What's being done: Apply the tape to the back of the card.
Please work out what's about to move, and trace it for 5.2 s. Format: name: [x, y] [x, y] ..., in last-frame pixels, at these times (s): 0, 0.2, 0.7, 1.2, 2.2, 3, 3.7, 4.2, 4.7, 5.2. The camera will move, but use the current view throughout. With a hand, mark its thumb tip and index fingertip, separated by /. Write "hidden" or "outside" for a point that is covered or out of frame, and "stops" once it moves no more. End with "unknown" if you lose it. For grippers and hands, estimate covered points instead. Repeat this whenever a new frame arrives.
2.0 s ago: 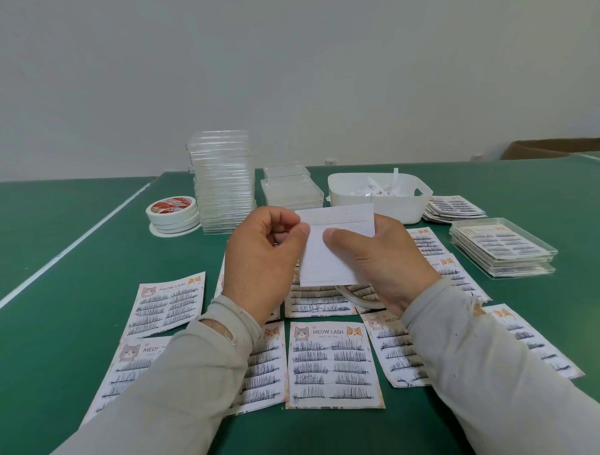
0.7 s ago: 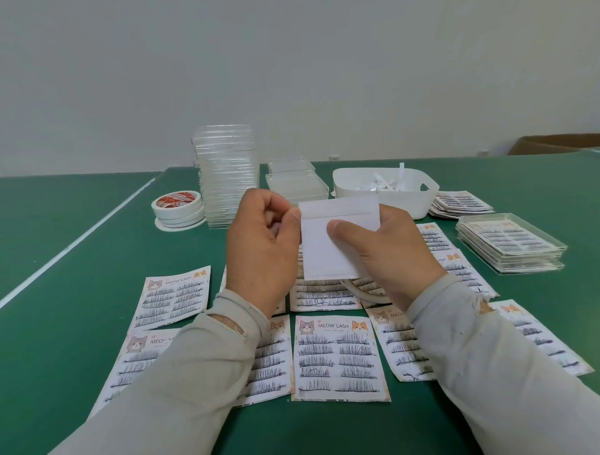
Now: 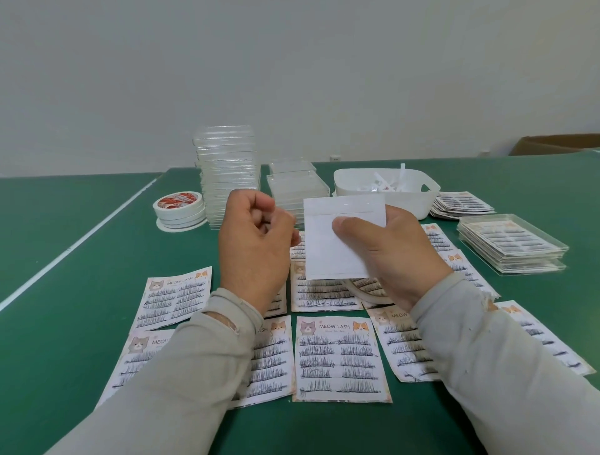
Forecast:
false eyelash card: [344, 236] [347, 235] [347, 235] [343, 238] [339, 239] [334, 259] [316, 224] [317, 226] [316, 225] [319, 218]
white tape backing strip: [344, 207] [347, 205] [347, 206] [341, 211] [337, 212] [319, 222] [416, 152] [424, 163] hidden hidden
left hand: [282, 210]/[273, 207] [277, 191]/[282, 220] [311, 217]/[316, 206] [309, 216]/[306, 218] [300, 215]/[303, 223] [311, 211]/[315, 217] [298, 225]/[304, 221] [298, 226]/[305, 222] [297, 224]/[304, 220] [295, 216]/[305, 213]
right hand: [336, 223]/[328, 218] [338, 223]/[330, 219] [337, 218]/[332, 213] [331, 223]/[328, 214] [328, 223]/[325, 216] [314, 230]/[316, 223] [416, 148]/[415, 153] [425, 162]/[424, 164] [431, 163]/[426, 166] [340, 214]/[360, 241]

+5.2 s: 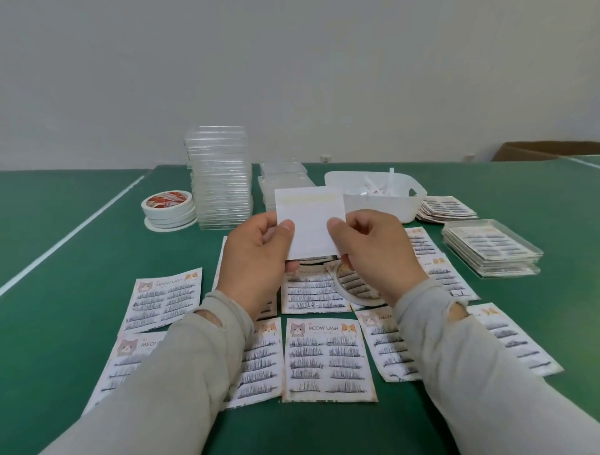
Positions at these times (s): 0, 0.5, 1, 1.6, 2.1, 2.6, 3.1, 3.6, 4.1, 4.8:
false eyelash card: [311, 222] [325, 222] [345, 213] [355, 214] [354, 212] [354, 212] [351, 211] [353, 210] [350, 211] [357, 211]
left hand: [288, 221]/[298, 217] [289, 218]/[307, 215] [313, 238]/[300, 216] [308, 234]/[309, 226] [318, 238]/[322, 231] [315, 238]/[313, 240] [311, 232]/[312, 237] [299, 219]/[309, 228] [313, 239]/[304, 234] [296, 210]/[298, 246]
right hand: [331, 219]/[351, 245] [340, 215]/[348, 246] [347, 214]/[339, 217] [345, 217]/[342, 209] [344, 214]/[343, 206] [346, 214]/[344, 205] [344, 212]/[344, 203] [342, 212]/[344, 207] [341, 213]/[344, 206] [351, 211]/[350, 204]

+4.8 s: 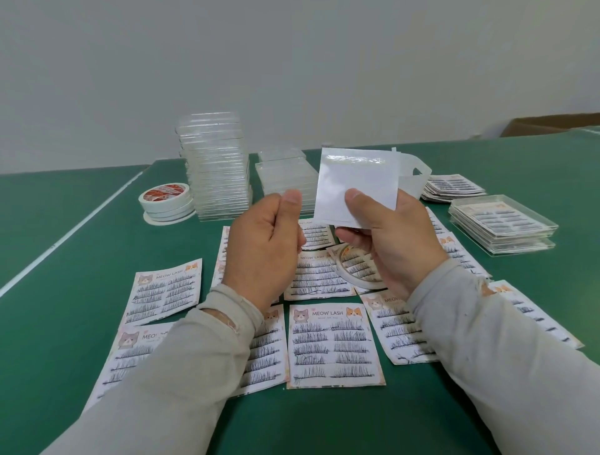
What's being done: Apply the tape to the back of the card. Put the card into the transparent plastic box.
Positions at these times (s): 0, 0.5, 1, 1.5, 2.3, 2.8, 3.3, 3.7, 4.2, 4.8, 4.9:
false eyelash card: [356, 189] [359, 189] [352, 191] [352, 190] [350, 187] [330, 217] [311, 203] [290, 202] [283, 203] [294, 192] [344, 149]
white tape backing strip: hidden hidden hidden hidden hidden [328, 233] [317, 223] [393, 150] [375, 158] hidden hidden
left hand: [291, 189]/[296, 228] [316, 221]/[322, 211] [313, 226]/[319, 228] [314, 223]/[319, 219] [313, 218]/[313, 223] [311, 214]/[316, 223] [298, 206]/[303, 211] [266, 211]/[271, 199] [253, 210]/[254, 202] [319, 184]/[325, 177] [295, 169]/[300, 157]
right hand: [350, 189]/[349, 182] [350, 190]/[349, 184] [343, 193]/[343, 187] [342, 194]/[343, 186] [341, 190]/[340, 185] [336, 194]/[328, 233] [323, 225]/[323, 223] [387, 166]/[385, 163] [374, 139]/[371, 143] [325, 197]/[303, 200] [363, 177]/[347, 175]

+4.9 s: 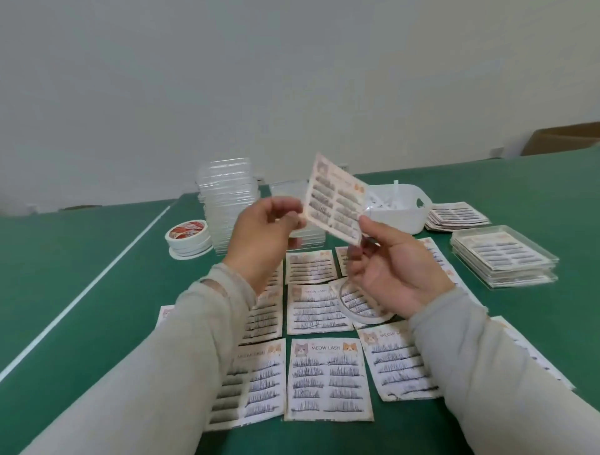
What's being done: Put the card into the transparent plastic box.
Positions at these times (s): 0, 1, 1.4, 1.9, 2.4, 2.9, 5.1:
false eyelash card: [335, 200] [319, 224] [312, 229] [303, 233] [320, 219] [357, 191] [286, 304]
transparent plastic box: [295, 207] [308, 261] [274, 255] [282, 256] [291, 266] [292, 283] hidden
left hand: [294, 215]/[299, 204] [268, 227]/[283, 228] [218, 229]/[264, 228] [229, 231]/[271, 228] [245, 230]/[281, 237] [261, 235]/[302, 257] unknown
right hand: [352, 225]/[338, 222] [332, 249]/[325, 258] [329, 249]/[318, 256] [319, 255]/[304, 259] [339, 239]/[323, 242] [368, 222]/[369, 212] [294, 317]/[265, 299]

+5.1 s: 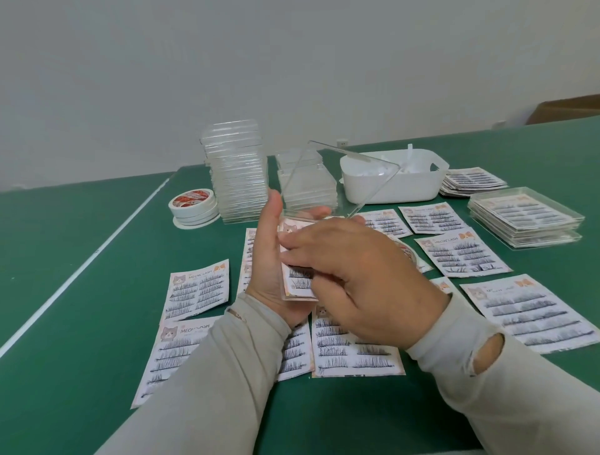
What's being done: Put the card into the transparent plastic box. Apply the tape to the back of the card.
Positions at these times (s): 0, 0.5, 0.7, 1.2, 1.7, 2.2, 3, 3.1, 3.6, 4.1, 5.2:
false eyelash card: [314, 258] [299, 248] [298, 242] [328, 234] [516, 194] [526, 203] stops
false eyelash card: [197, 291] [197, 291] [197, 291] [197, 291] [197, 291] [197, 291] [202, 281] [189, 293] [342, 217] [329, 223] [285, 215]
transparent plastic box: hidden [299, 245] [299, 241] [328, 233] [516, 195] [528, 204] stops
thin roll of double-sided tape: [396, 258] [396, 258] [396, 258] [396, 258] [396, 258] [396, 258] hidden hidden hidden hidden [398, 240]
right hand: [320, 274]/[287, 256] [339, 240]/[314, 242] [396, 205]/[382, 205] [314, 265]/[331, 236] [497, 210]/[527, 196] [395, 180]/[405, 188] [361, 217]/[369, 238] [361, 217]/[369, 237] [357, 210]/[360, 236] [352, 214]/[372, 246] [381, 211]/[381, 216]

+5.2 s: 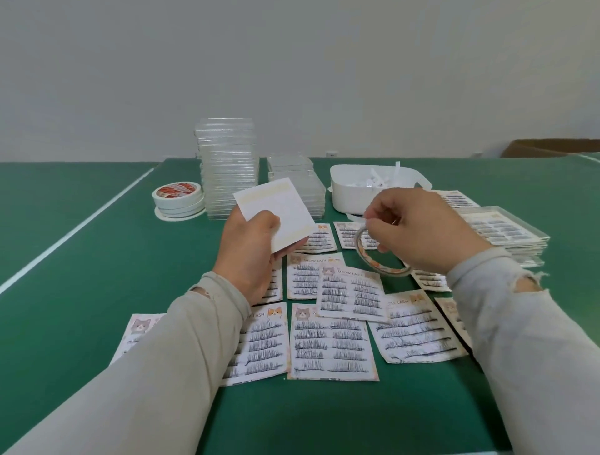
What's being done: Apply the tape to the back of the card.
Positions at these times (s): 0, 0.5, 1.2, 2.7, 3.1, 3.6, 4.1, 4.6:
false eyelash card: [276, 216] [291, 221] [297, 216] [328, 232] [328, 239] [335, 249] [341, 252] [344, 253]
thin roll of double-sided tape: [384, 250] [360, 243] [313, 207] [343, 239] [356, 267] [364, 268] [365, 273] [366, 275]
false eyelash card: [352, 293] [352, 293] [353, 291] [381, 276] stops
left hand: [275, 220]/[272, 193] [283, 219]/[284, 184] [280, 189]/[296, 207] [326, 215]/[336, 226] [318, 241]/[312, 179] [323, 240]/[336, 219] [322, 232]/[342, 222] [324, 222]/[343, 223]
right hand: [369, 221]/[368, 226] [370, 208]/[366, 209] [348, 331]/[333, 246] [353, 206]/[344, 206] [348, 227]/[346, 225] [340, 225]/[342, 235] [338, 224]/[339, 236] [338, 226]/[340, 240]

